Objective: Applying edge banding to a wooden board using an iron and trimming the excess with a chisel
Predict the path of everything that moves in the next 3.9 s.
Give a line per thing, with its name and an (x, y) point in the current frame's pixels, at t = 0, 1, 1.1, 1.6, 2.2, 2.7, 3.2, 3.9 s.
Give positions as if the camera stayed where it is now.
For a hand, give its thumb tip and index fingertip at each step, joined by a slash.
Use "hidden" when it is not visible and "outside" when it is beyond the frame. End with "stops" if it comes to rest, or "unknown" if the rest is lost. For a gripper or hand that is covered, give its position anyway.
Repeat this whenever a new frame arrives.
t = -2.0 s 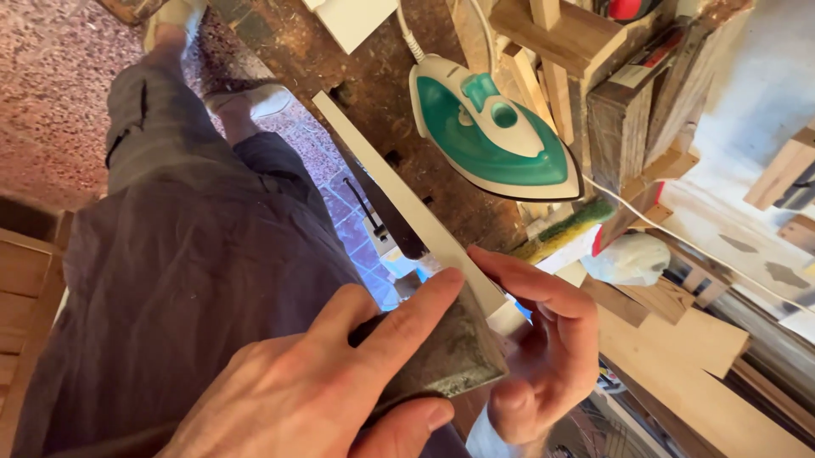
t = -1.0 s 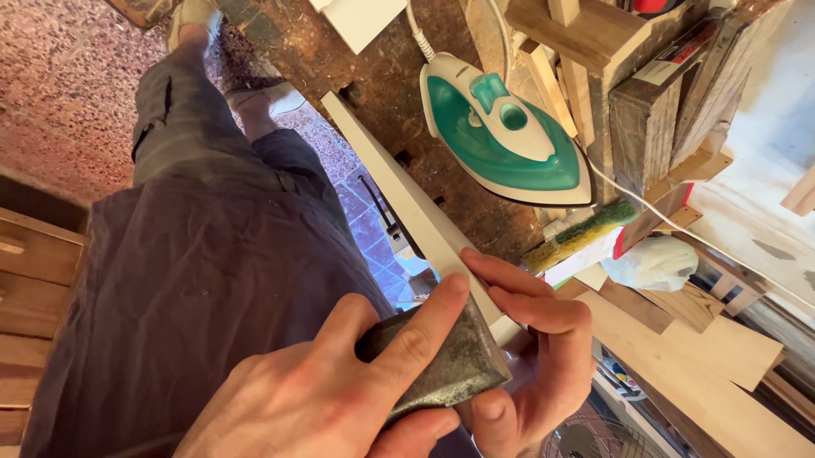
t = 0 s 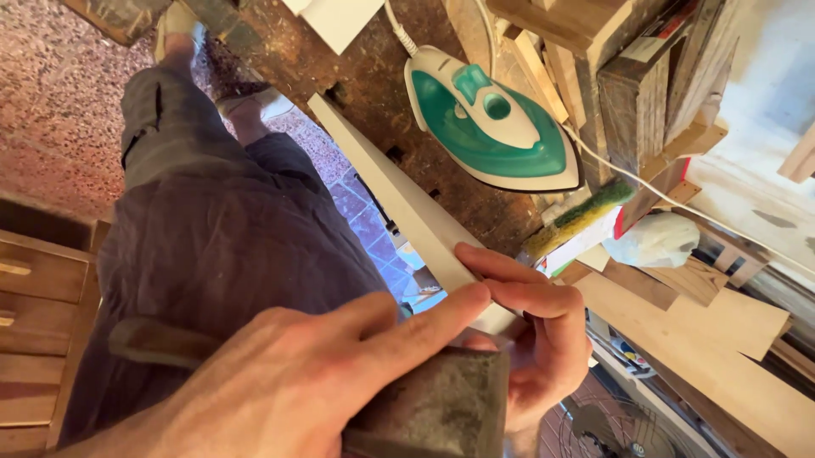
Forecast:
wide chisel with wooden handle: (407, 407) (410, 409) (411, 411) (359, 374) outside outside (598, 407) (535, 271)
long white laminated board: (414, 216) (411, 218) (422, 221) (491, 267) outside outside (770, 453) (722, 358)
left hand: (404, 452)/(483, 285) outside/(492, 330) outside/(484, 334) outside/(457, 282) outside/(543, 422) outside/(535, 419) outside/(610, 336) (581, 358)/(546, 288)
right hand: (474, 342)/(492, 298) (477, 323)/(493, 307) (478, 327)/(495, 306) (490, 350)/(499, 325) outside/(587, 398) outside outside/(639, 409) (638, 367)/(608, 318)

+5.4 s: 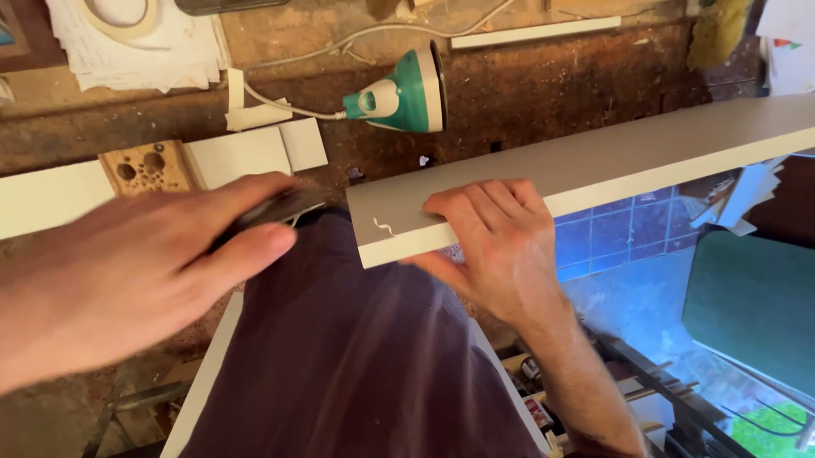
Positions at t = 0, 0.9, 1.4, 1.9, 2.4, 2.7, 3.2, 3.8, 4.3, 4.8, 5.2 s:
wide chisel with wooden handle: (255, 219) (105, 139) (239, 119) (118, 185) (206, 241) (214, 245) (263, 232) (449, 186) (630, 165) (772, 129) outside
long white laminated board: (586, 165) (503, 180) (573, 154) (661, 131) (642, 145) (623, 147) (598, 178) (633, 188) (700, 185) (776, 179) outside
left hand: (293, 235)/(294, 182) (373, 206)/(286, 145) (291, 259)/(237, 246) (327, 201)/(369, 145) (338, 258)/(390, 219) (345, 261)/(396, 222) (377, 253)/(425, 218) (520, 217)/(551, 190) (659, 199)/(673, 171) (764, 174)/(770, 151) outside
right hand: (395, 262)/(433, 209) (351, 197)/(386, 189) (428, 166)/(430, 161) (450, 194)/(481, 127) (535, 222)/(576, 163) (546, 217)/(574, 166) (573, 218)/(584, 180) (606, 219)/(617, 181) (701, 204)/(700, 164) (802, 193)/(778, 152) outside

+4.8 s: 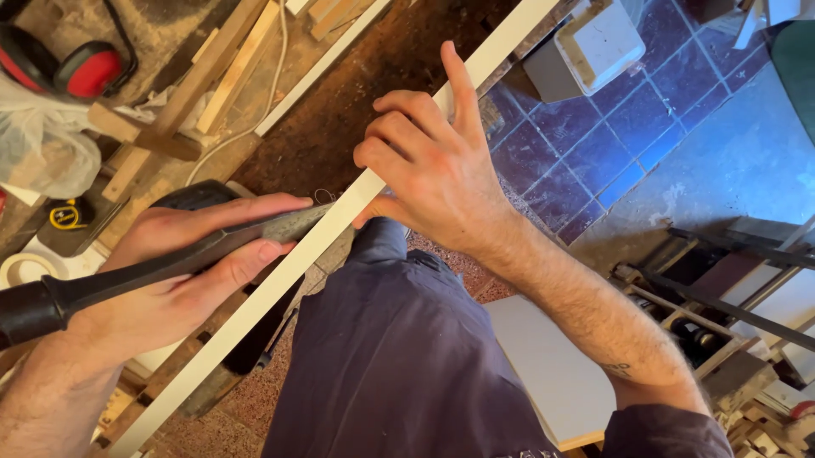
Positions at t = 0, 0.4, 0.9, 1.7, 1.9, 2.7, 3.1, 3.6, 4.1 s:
wide chisel with wooden handle: (146, 270) (236, 129) outside outside outside outside outside outside outside
long white laminated board: (341, 214) (416, 109) outside outside outside outside outside outside outside
left hand: (276, 249)/(302, 201) (357, 140)/(380, 87) outside outside outside outside outside outside outside
right hand: (341, 232)/(369, 159) (421, 116)/(447, 54) outside outside outside outside outside outside outside

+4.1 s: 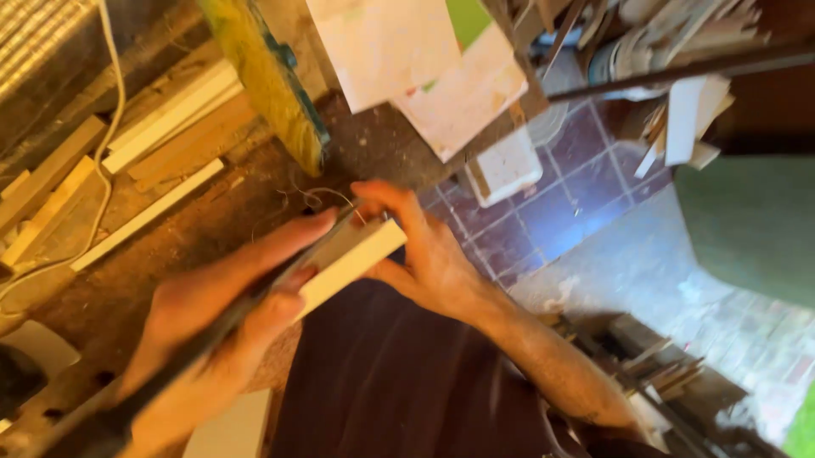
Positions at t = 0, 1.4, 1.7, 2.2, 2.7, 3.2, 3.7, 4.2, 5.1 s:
wide chisel with wooden handle: (191, 350) (244, 398) (246, 413) (247, 372) (242, 320) (235, 375) outside outside (461, 317)
long white laminated board: (331, 270) (297, 328) (285, 338) (274, 296) (150, 297) (254, 305) (286, 358) (246, 318) (282, 315)
thin curled edge banding shaving: (316, 196) (316, 196) (316, 196) (324, 210) (375, 140) (385, 212) (391, 264) (391, 264) hidden
left hand: (294, 295)/(315, 225) (256, 307)/(209, 240) (253, 306)/(208, 263) (241, 278)/(196, 246) (238, 257)/(213, 230) (234, 287)/(198, 258) (219, 383)/(160, 397) outside (471, 309)/(435, 293)
right hand: (353, 261)/(361, 191) (615, 280)/(618, 283) (506, 211)/(513, 209) (382, 172)/(377, 178) (487, 140)/(485, 138) (601, 255)/(596, 251) (367, 289)/(337, 262) (363, 254)/(343, 233) (363, 265)/(325, 260)

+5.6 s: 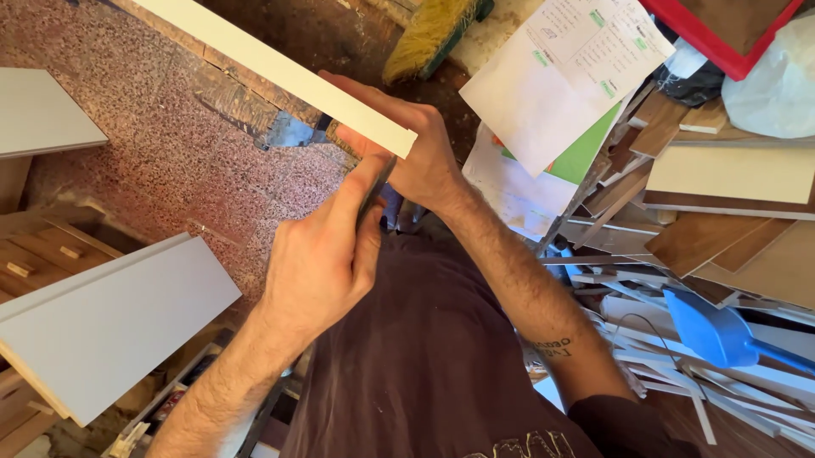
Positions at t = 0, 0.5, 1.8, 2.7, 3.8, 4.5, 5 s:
wide chisel with wooden handle: (372, 195) (371, 189) (381, 171) (386, 163) (380, 188) (380, 185) (385, 173)
long white laminated board: (274, 66) (280, 70) (279, 67) (268, 63) (295, 87) stops
left hand: (373, 217)/(377, 158) (375, 210)/(375, 152) (383, 198)/(376, 152) (387, 193)/(374, 165) (382, 220)/(375, 155) (384, 212)/(376, 154) (390, 201)/(380, 166)
right hand: (336, 135)/(330, 83) (342, 131)/(334, 80) (346, 129)/(339, 80) (346, 131)/(341, 84) (361, 140)/(341, 88) (365, 138)/(347, 85) (363, 138)/(350, 84)

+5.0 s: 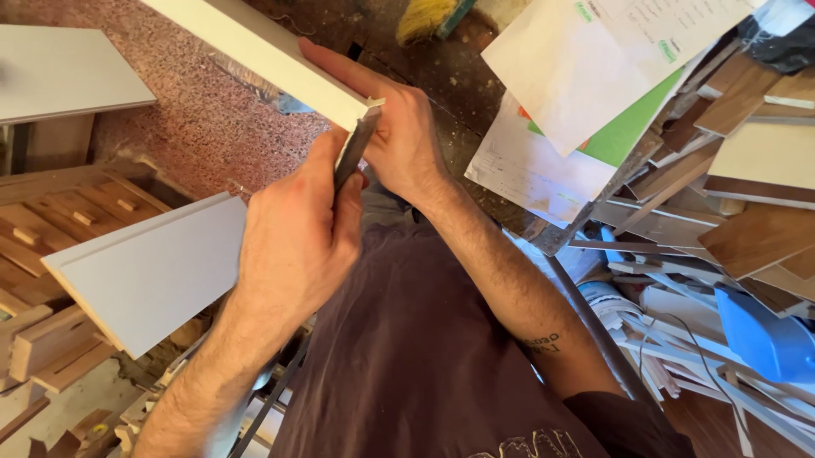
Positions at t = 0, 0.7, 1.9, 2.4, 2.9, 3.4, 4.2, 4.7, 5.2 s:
wide chisel with wooden handle: (352, 155) (350, 158) (342, 173) (349, 159) (319, 241) (315, 203) (312, 193) (255, 191) outside
long white laminated board: (255, 51) (228, 27) (242, 45) (239, 44) (230, 32) (220, 21) (230, 31) (167, 34) outside
left hand: (354, 188)/(347, 146) (354, 189)/(343, 177) (351, 206)/(343, 144) (356, 186)/(339, 180) (348, 238)/(321, 138) (328, 222)/(310, 80) (321, 219)/(312, 88) (268, 216)/(260, 74) outside
right hand: (336, 112)/(312, 48) (332, 115)/(313, 54) (334, 117)/(309, 55) (338, 124)/(313, 56) (359, 127)/(319, 56) (357, 105)/(348, 71) (366, 91)/(373, 85) (420, 180)/(407, 174) (70, 67)/outside

